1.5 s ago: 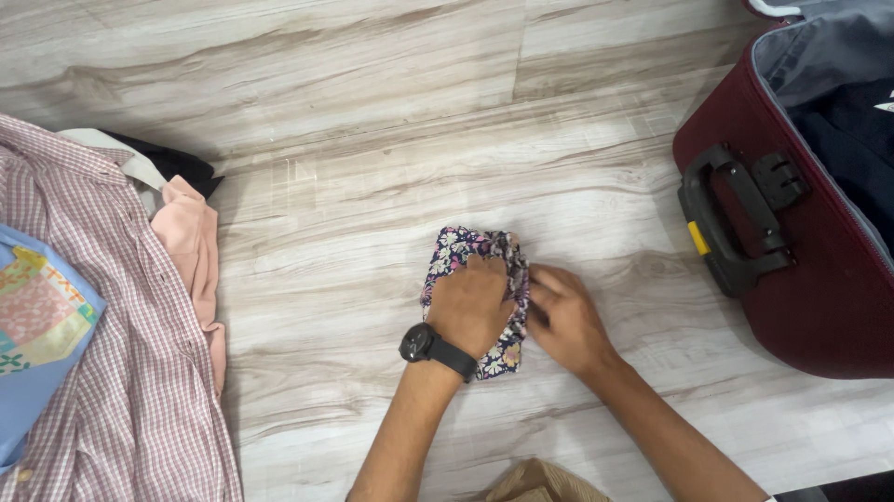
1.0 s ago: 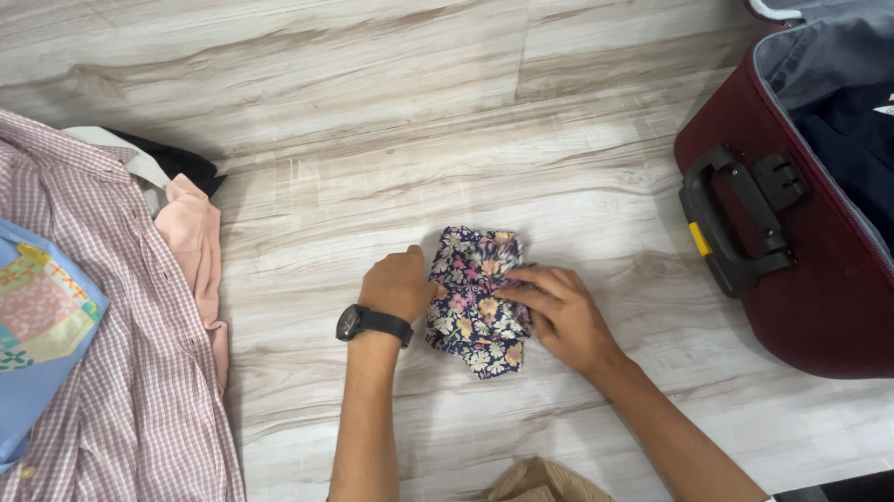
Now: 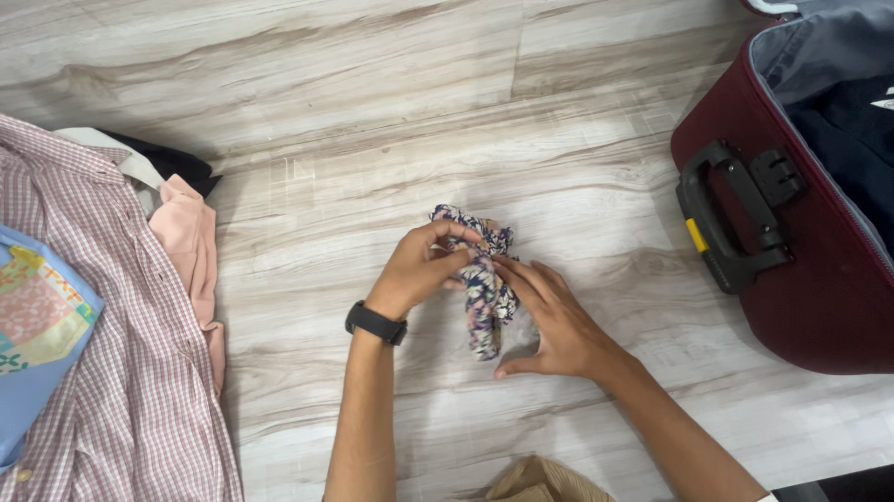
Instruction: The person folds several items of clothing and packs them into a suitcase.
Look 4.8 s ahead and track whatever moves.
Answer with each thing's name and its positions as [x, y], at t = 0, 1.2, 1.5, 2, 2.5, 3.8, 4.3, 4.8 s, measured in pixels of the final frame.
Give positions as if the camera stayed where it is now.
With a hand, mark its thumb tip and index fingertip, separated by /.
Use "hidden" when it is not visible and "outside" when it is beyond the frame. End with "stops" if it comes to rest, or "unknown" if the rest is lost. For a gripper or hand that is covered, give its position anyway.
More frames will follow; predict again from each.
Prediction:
navy floral garment: [478, 276] outside outside outside outside outside stops
left hand: [472, 256]/[481, 239] [642, 272]/[648, 242] [652, 289]/[659, 265] [636, 287]/[643, 268] [635, 287]/[643, 269] [627, 283]/[637, 270] stops
right hand: [495, 376]/[496, 268] outside outside outside outside outside outside outside

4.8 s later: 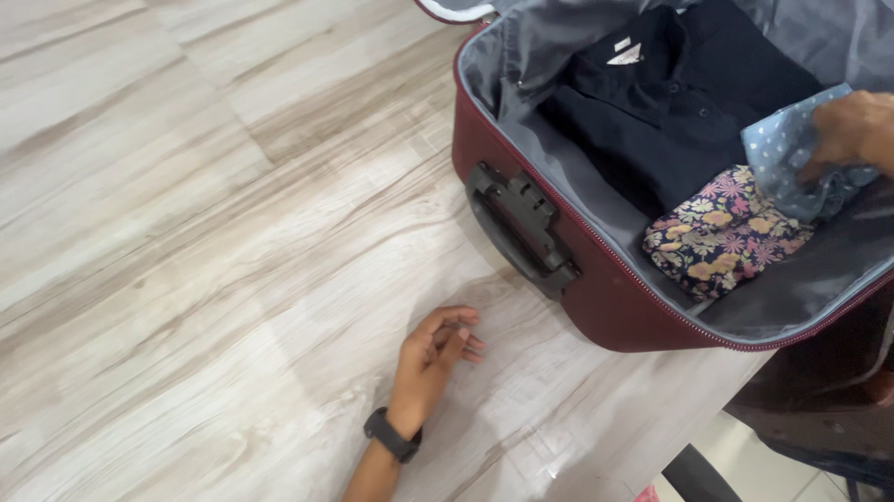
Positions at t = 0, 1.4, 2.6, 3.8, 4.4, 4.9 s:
blue patchwork shorts: hidden outside outside [264, 452] [209, 476] [203, 447]
left hand: [464, 333]/[473, 314] outside [247, 452]/[215, 413] [148, 481]/[96, 497] outside/[81, 479] outside/[82, 487]
right hand: [804, 183]/[823, 145] outside [281, 416]/[272, 373] outside outside [278, 500]/[280, 478]

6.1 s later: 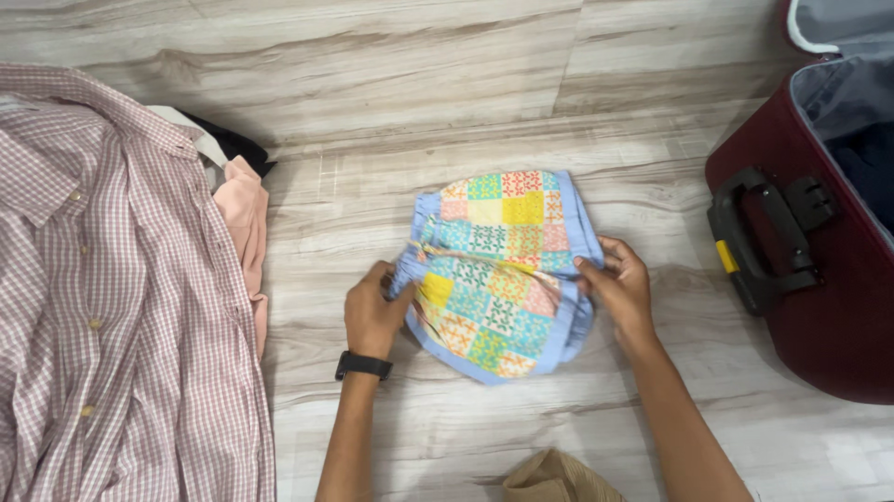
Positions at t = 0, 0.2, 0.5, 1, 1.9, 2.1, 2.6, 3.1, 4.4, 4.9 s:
blue patchwork shorts: [500, 271] [487, 255] [487, 250] [486, 241] [495, 251] [495, 252] [505, 285] [506, 294] [474, 338] [490, 306]
left hand: [418, 285]/[399, 279] [388, 260]/[383, 259] [428, 271]/[382, 238] [555, 362]/[540, 344] [558, 382]/[547, 370] [557, 388]/[546, 375] [552, 443]/[543, 419] [453, 286]/[456, 270] [377, 292]/[383, 290] [402, 281]/[403, 258]
right hand: [580, 260]/[592, 239] [567, 267]/[581, 229] [584, 264]/[593, 228] [574, 264]/[585, 248] [579, 262]/[589, 240] [562, 272]/[569, 254] [593, 249]/[617, 233] [577, 280]/[582, 224] [565, 292]/[558, 271] [564, 274]/[566, 242]

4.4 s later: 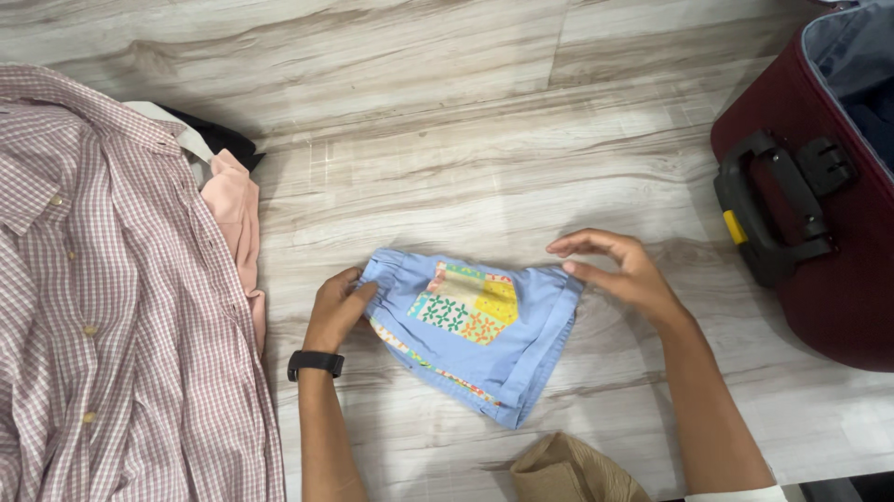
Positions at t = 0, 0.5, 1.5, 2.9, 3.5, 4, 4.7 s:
blue patchwork shorts: [472, 323] [487, 291] [457, 277] [511, 249] [556, 250] [549, 247] [518, 238]
left hand: [371, 282]/[378, 278] [395, 269]/[395, 246] [371, 261]/[365, 244] [427, 261]/[387, 238] [468, 285]/[453, 284] [485, 307]/[489, 268] [461, 300]/[463, 245]
right hand: [564, 272]/[556, 251] [562, 253]/[562, 220] [512, 338]/[507, 321] [588, 256]/[562, 239] [526, 269]/[534, 227] [536, 264]/[518, 248] [568, 285]/[529, 249]

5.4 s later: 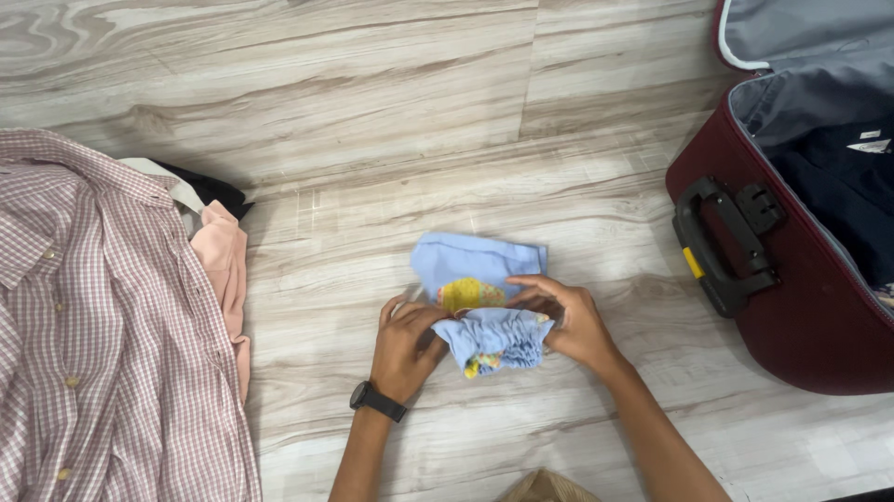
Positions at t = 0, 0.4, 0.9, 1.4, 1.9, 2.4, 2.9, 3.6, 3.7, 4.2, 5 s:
blue patchwork shorts: [486, 301] [483, 304] [483, 309] [480, 310] [545, 319] outside outside outside outside outside hidden
left hand: [447, 337]/[452, 316] [447, 316]/[437, 303] [442, 314]/[435, 301] [445, 309]/[405, 284] [498, 331]/[457, 276] outside outside outside outside [845, 298]/[842, 278] [364, 341]/[346, 304]
right hand: [522, 333]/[508, 279] [515, 301]/[523, 269] [517, 304]/[537, 259] [514, 304]/[542, 296] [566, 303]/[575, 278] outside outside outside outside [888, 290]/[849, 215] [371, 351]/[361, 305]

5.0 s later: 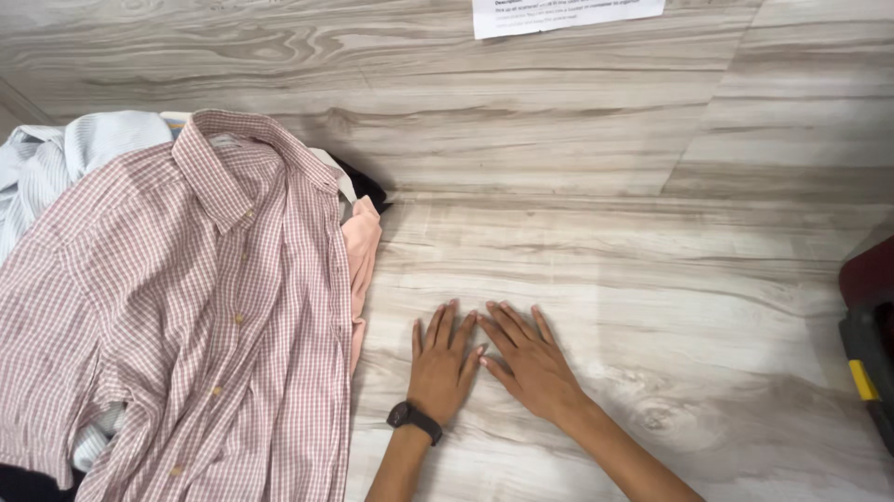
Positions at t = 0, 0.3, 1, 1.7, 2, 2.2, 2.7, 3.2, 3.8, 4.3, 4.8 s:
pink checked shirt: [203, 328] [203, 328] [186, 342] [354, 431] [495, 413] [511, 399] [472, 352] [493, 344] [545, 339] [535, 367] [548, 339]
left hand: [479, 351]/[471, 312] [471, 346]/[457, 308] [330, 329]/[326, 325] [589, 422]/[591, 399] [503, 350]/[506, 317] [558, 355]/[559, 316] [513, 236]/[500, 210] [508, 229]/[496, 205] [463, 235]/[466, 215] [524, 189]/[496, 192] [457, 105]/[464, 116]
right hand: [484, 362]/[485, 317] [484, 363]/[482, 319] [483, 366]/[481, 326] [568, 346]/[560, 318] [712, 319]/[713, 292] [729, 320]/[727, 298] [627, 368]/[649, 338] [727, 332]/[740, 326] outside outside/[628, 484] [719, 445]/[723, 368]

